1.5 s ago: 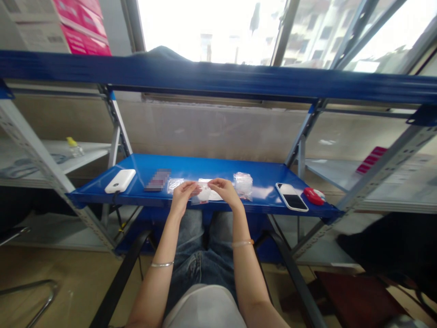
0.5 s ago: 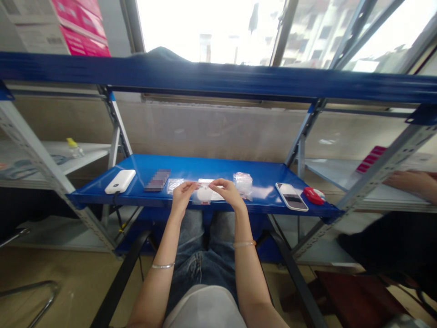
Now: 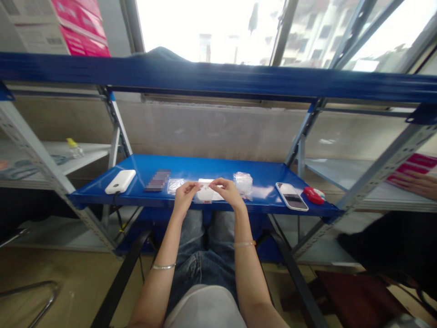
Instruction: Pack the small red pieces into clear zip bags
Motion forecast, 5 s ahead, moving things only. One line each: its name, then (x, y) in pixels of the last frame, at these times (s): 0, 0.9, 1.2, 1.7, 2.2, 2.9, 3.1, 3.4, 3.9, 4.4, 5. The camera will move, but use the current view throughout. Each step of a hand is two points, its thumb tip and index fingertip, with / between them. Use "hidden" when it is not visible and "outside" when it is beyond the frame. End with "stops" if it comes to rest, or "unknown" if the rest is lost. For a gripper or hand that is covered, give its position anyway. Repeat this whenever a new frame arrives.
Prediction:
clear zip bag with red pieces: (206, 193) (208, 194) (208, 194) (210, 197) (211, 198) (235, 189) (241, 189) (243, 184) (242, 178) (243, 183) (243, 183)
left hand: (201, 185)/(200, 185) (206, 186)/(205, 186) (204, 185)/(205, 185) (208, 187)/(209, 187) (208, 185)/(210, 186) (229, 198)/(226, 184) (242, 212)/(245, 200) (247, 208)/(248, 196) (196, 184)/(197, 180) (179, 190)/(179, 185) (184, 202)/(191, 194)
right hand: (210, 185)/(210, 186) (208, 186)/(207, 188) (208, 185)/(208, 187) (207, 187)/(208, 191) (210, 187)/(222, 196) (242, 188)/(242, 185) (246, 194)/(247, 186) (249, 191)/(251, 183) (238, 183)/(238, 178) (206, 187)/(203, 186) (197, 194)/(195, 194)

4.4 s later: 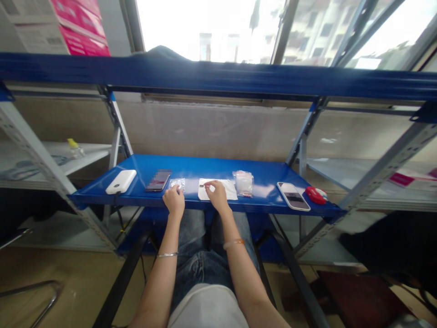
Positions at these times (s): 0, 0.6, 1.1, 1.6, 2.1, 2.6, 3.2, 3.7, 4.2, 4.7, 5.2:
clear zip bag: (177, 184) (183, 189) (189, 191) (198, 180) (200, 186) (204, 187) (204, 188) (199, 187) (195, 189) (200, 187) (203, 189)
left hand: (180, 190)/(179, 185) (185, 202)/(192, 194) (191, 190)/(191, 187) (200, 187)/(199, 183) (204, 187)/(205, 186) (204, 186)/(207, 186) (205, 188)/(207, 187) (203, 187)/(203, 186) (193, 183)/(193, 184) (198, 184)/(199, 181) (200, 193)/(204, 176)
right hand: (207, 187)/(203, 186) (198, 194)/(196, 194) (191, 191)/(191, 199) (200, 185)/(196, 186) (202, 182)/(202, 188) (205, 182)/(206, 189) (206, 187)/(205, 190) (202, 184)/(201, 190) (198, 187)/(198, 194) (202, 186)/(200, 186) (203, 194)/(204, 185)

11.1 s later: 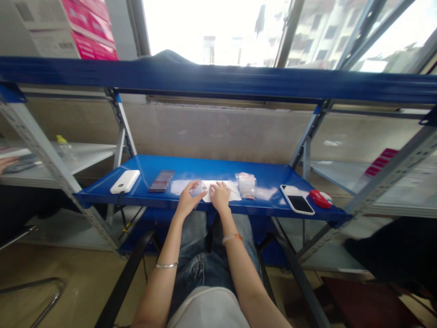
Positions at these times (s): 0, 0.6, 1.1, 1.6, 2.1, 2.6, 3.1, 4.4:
clear zip bag: (197, 190) (197, 189) (197, 190) (196, 190) (195, 190) (195, 190) (201, 189) (207, 193)
small dark red piece: (206, 187) (211, 185) (215, 183) (209, 182) (205, 189) (206, 187) hidden hidden
left hand: (206, 192)/(200, 182) (206, 192)/(200, 182) (207, 193)/(201, 182) (204, 190)/(198, 181) (203, 190)/(197, 181) (203, 190)/(197, 181) (209, 191)/(202, 181) (201, 184)/(200, 185)

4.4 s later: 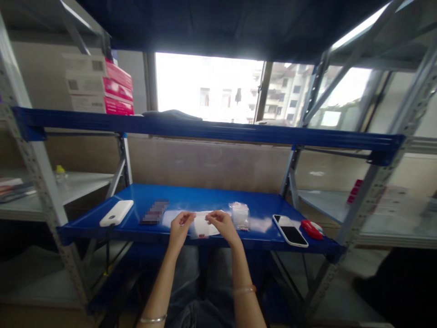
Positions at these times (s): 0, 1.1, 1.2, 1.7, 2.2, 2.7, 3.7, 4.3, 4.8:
left hand: (195, 215)/(194, 216) (198, 214)/(198, 218) (198, 215)/(198, 218) (201, 214)/(201, 215) (201, 214)/(201, 213) (203, 212)/(202, 212) (208, 211)/(207, 211) (206, 211)/(206, 211) (207, 215)/(208, 214)

